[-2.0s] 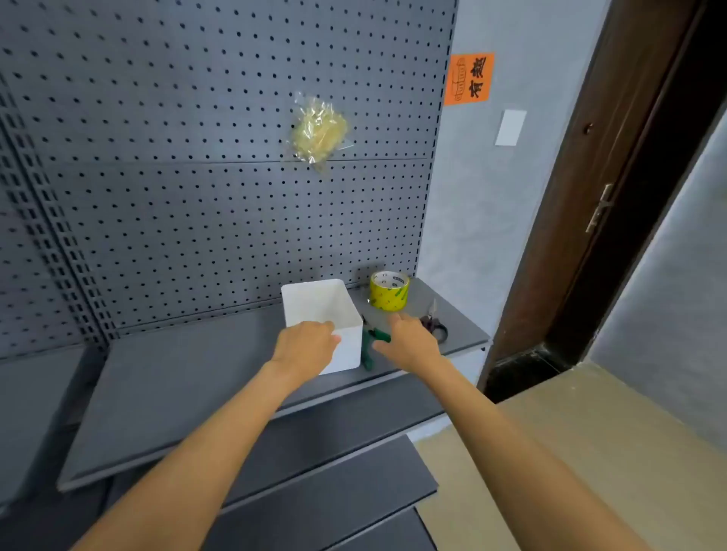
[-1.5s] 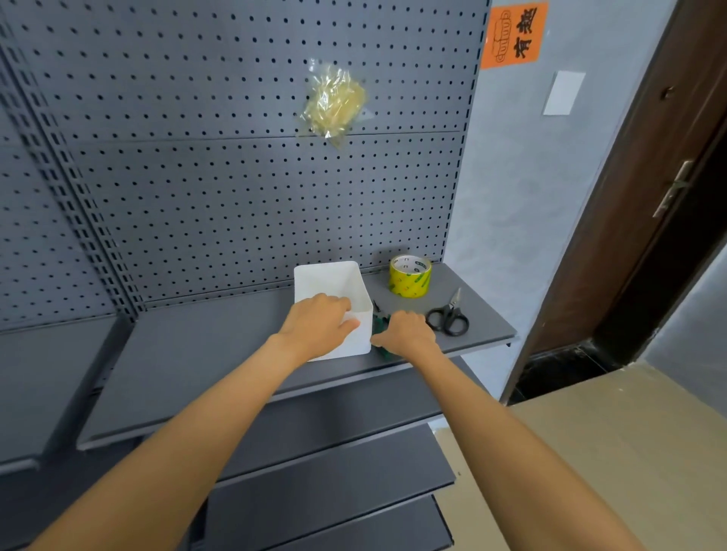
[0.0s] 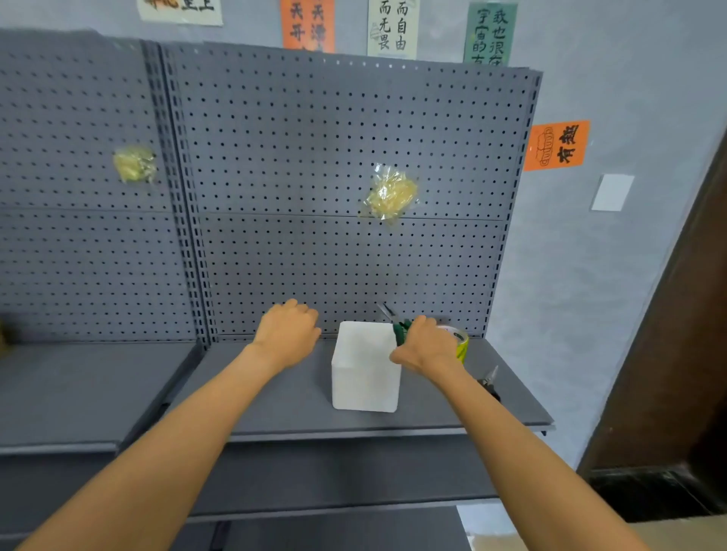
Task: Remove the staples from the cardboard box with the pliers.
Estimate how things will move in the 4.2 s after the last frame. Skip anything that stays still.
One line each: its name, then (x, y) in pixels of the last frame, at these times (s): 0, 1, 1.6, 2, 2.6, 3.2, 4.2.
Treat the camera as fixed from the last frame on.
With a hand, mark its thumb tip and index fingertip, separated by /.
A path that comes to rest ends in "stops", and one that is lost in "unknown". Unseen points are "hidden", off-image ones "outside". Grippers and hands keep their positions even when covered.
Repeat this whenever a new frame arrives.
green-handled pliers: (398, 325) outside outside outside outside outside outside
left hand: (319, 320)/(310, 317) outside outside outside outside outside outside
right hand: (403, 352)/(417, 333) outside outside outside outside outside outside

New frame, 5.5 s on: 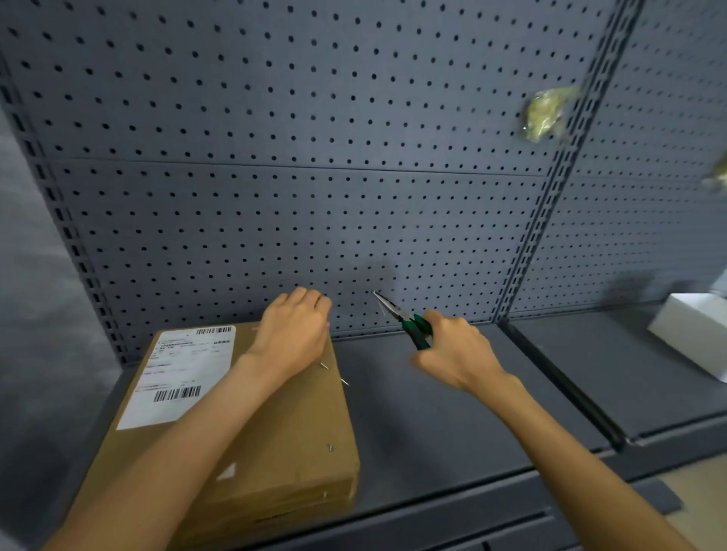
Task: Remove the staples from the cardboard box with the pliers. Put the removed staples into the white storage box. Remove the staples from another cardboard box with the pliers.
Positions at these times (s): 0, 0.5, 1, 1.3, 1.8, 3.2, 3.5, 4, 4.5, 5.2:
green-handled pliers: (408, 322) (577, 348) outside outside outside outside outside outside outside (664, 411)
thin metal staple: (379, 303) (549, 325) outside outside outside outside hidden hidden hidden hidden
left hand: (314, 332)/(314, 319) (458, 335)/(458, 317) outside outside outside outside outside outside outside/(718, 364) outside/(594, 536)
right hand: (420, 353)/(431, 339) (584, 385)/(604, 371) outside outside outside outside outside outside outside (676, 441)/(673, 404)

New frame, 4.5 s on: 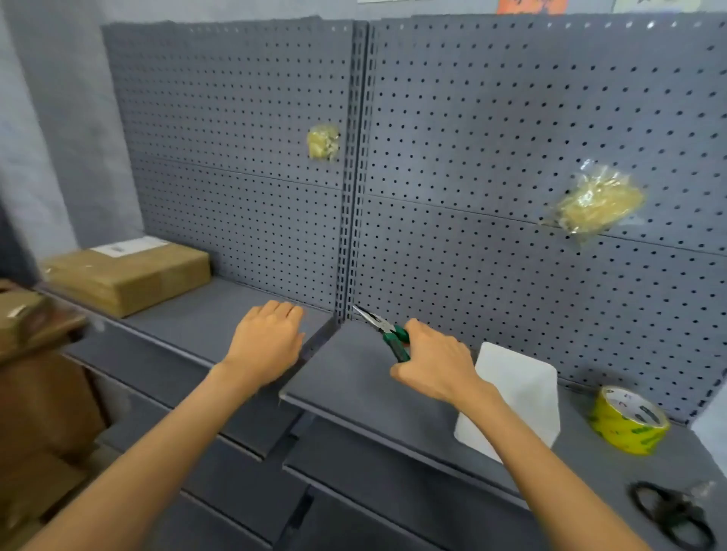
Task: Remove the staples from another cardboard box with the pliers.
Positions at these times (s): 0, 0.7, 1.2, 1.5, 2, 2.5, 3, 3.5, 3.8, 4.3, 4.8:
green-handled pliers: (389, 332) (162, 292) (63, 294) (53, 281) (78, 226) (129, 218) (158, 234) (146, 265) (145, 272) stops
left hand: (292, 345)/(288, 323) (69, 316)/(66, 303) outside outside (7, 238)/(9, 230) (88, 231)/(87, 227) (148, 237)/(161, 231) (156, 252)/(169, 252) stops
right hand: (397, 365)/(411, 347) (169, 319)/(186, 302) (65, 320)/(87, 301) (57, 303)/(75, 286) (75, 244)/(92, 229) (124, 233)/(139, 224) (150, 249)/(163, 243) (135, 281)/(150, 271) (133, 289)/(148, 278) (137, 290)/(148, 281) (142, 289)/(151, 282)

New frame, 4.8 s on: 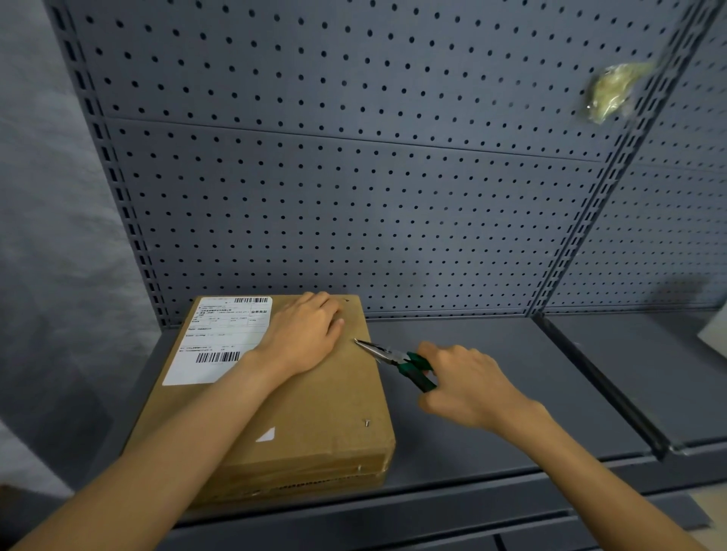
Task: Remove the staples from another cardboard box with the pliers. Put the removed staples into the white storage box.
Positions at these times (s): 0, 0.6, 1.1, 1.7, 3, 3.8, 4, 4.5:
green-handled pliers: (403, 361) (385, 336) (444, 332) (643, 442) hidden outside outside outside
thin metal staple: (357, 342) (343, 316) (409, 314) (602, 399) hidden outside outside outside
left hand: (343, 313)/(342, 302) (339, 314)/(340, 302) (363, 306)/(362, 293) (545, 387)/(544, 366) outside outside outside outside
right hand: (427, 389)/(428, 371) (405, 371)/(411, 350) (456, 373)/(472, 356) (637, 491)/(668, 480) unknown

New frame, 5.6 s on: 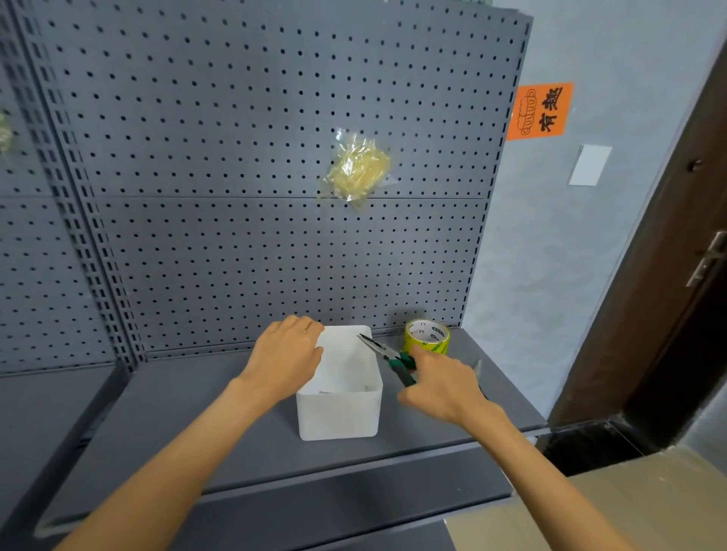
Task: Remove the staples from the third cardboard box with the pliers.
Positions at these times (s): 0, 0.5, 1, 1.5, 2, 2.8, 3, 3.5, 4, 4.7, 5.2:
green-handled pliers: (393, 356) (364, 348) (219, 379) outside outside outside outside outside outside outside outside
left hand: (321, 341)/(323, 323) (282, 353)/(281, 331) (104, 425)/(95, 403) outside unknown
right hand: (407, 389)/(415, 370) (375, 383)/(387, 360) (239, 417)/(251, 386) outside outside outside outside outside outside outside outside

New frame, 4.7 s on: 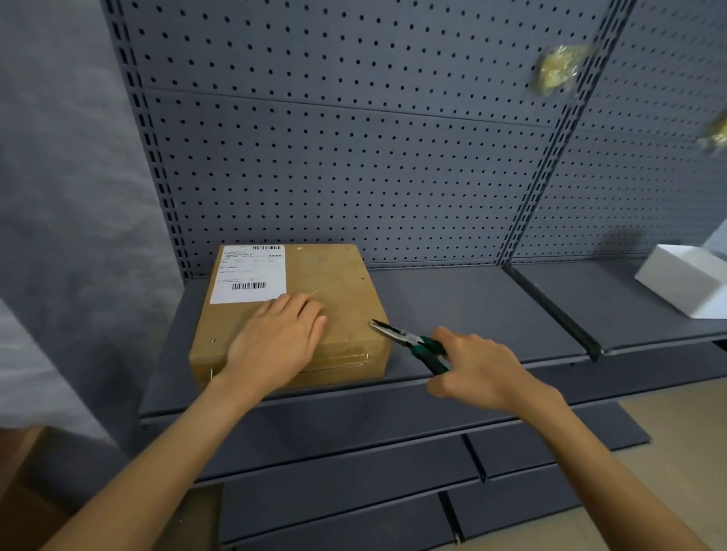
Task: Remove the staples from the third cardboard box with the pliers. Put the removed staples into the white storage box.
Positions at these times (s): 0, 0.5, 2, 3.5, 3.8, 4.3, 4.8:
green-handled pliers: (417, 343) (416, 346) (422, 341) (457, 288) (517, 273) outside outside
thin metal staple: (370, 325) (370, 327) (373, 322) (417, 267) (475, 247) outside outside
left hand: (322, 315)/(315, 312) (321, 318)/(316, 314) (322, 317)/(316, 314) (340, 324)/(321, 312) (382, 271)/(369, 263) (595, 307)/(594, 287) outside
right hand: (431, 380)/(444, 356) (434, 377)/(441, 357) (434, 382)/(446, 362) (464, 331)/(478, 319) (522, 308)/(537, 294) outside outside

